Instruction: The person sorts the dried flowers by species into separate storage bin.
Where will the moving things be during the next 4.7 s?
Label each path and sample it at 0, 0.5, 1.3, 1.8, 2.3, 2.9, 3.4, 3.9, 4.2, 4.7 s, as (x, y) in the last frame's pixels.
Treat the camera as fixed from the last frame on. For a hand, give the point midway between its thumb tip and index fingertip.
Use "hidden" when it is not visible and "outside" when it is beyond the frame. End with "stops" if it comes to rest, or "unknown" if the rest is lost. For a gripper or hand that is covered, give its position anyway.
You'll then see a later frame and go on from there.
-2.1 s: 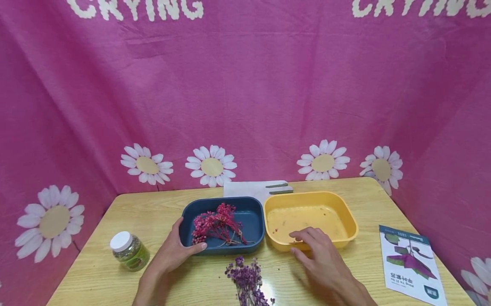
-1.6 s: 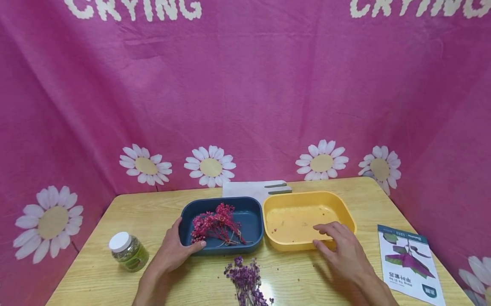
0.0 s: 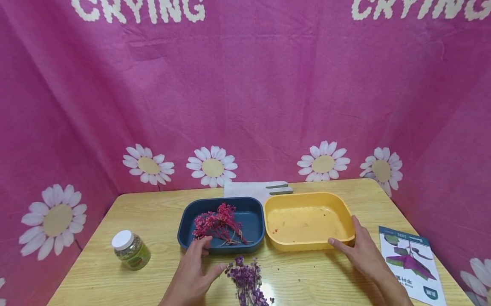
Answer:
purple dried flower sprig: (244, 279) (244, 279) (249, 279) (250, 281) (254, 280) (252, 274) (248, 273) (256, 275) stops
left hand: (224, 245) (239, 273) (241, 297) (236, 294) (243, 288) (247, 288) (250, 291) (251, 286) (255, 288) (255, 298)

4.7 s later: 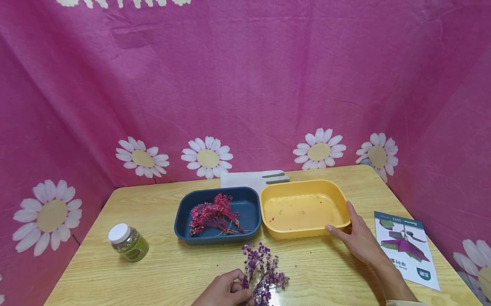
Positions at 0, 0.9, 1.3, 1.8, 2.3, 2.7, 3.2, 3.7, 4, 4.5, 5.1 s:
purple dried flower sprig: (255, 267) (252, 260) (252, 254) (247, 248) (240, 254) (240, 254) (238, 257) (238, 259) (238, 259) (241, 264) (243, 264)
purple dried flower sprig: hidden (267, 269) (268, 270) (266, 262) (257, 264) (259, 262) (257, 260) (254, 255) (253, 263) (254, 268) (254, 268)
small purple dried flower sprig: hidden (261, 291) (261, 291) (261, 291) (261, 291) (261, 291) (262, 285) (262, 280) (262, 288) (262, 294) (262, 294)
left hand: (253, 286) (252, 277) (251, 265) (250, 260) (244, 267) (245, 267) (246, 268) (244, 274) (244, 264) (247, 273) (248, 272)

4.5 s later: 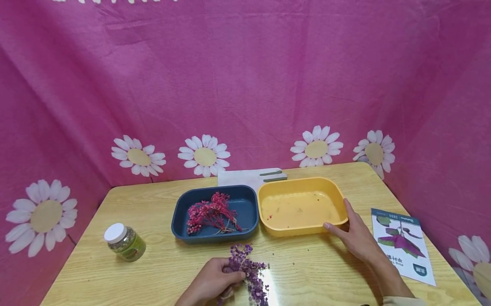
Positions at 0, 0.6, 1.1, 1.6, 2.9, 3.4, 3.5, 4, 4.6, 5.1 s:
purple dried flower sprig: (239, 263) (240, 263) (238, 262) (233, 258) (246, 242) (256, 231) (257, 228) (263, 215) (268, 201) (275, 193)
left hand: (245, 271) (246, 270) (244, 271) (248, 261) (258, 244) (262, 228) (262, 222) (266, 208) (273, 194) (280, 188)

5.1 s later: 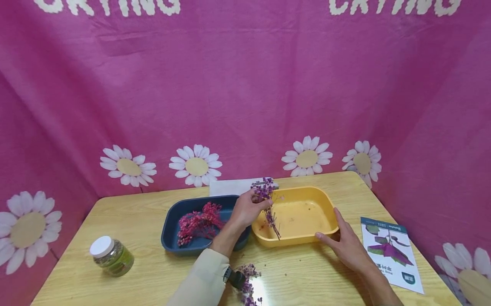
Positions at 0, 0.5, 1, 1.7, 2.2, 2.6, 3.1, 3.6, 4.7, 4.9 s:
purple dried flower sprig: (248, 273) (248, 273) (248, 273) (248, 273) (248, 273) (248, 273) (248, 273) (248, 273) (240, 279) (238, 279)
left hand: (271, 197) (275, 195) (273, 205) (273, 199) (271, 211) (263, 223) (249, 239) (245, 248) (235, 274) (235, 278)

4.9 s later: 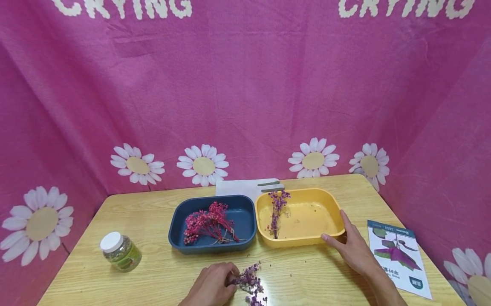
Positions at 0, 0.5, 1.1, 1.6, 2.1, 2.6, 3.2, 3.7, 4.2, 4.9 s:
purple dried flower sprig: (246, 275) (248, 269) (254, 254) (265, 243) (272, 233) (275, 223) (277, 217) (281, 213) (286, 208) (288, 213)
left hand: (241, 277) (245, 273) (255, 255) (265, 242) (272, 226) (275, 219) (277, 214) (281, 206) (285, 202) (286, 208)

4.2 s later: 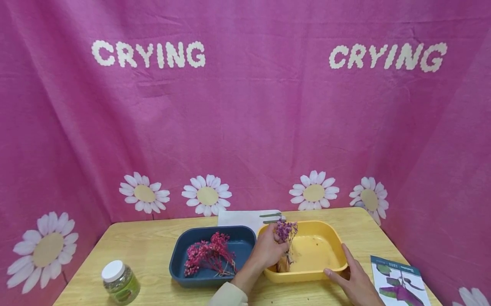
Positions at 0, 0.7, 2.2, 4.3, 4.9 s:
left hand: (286, 231) (288, 237) (291, 247) unknown

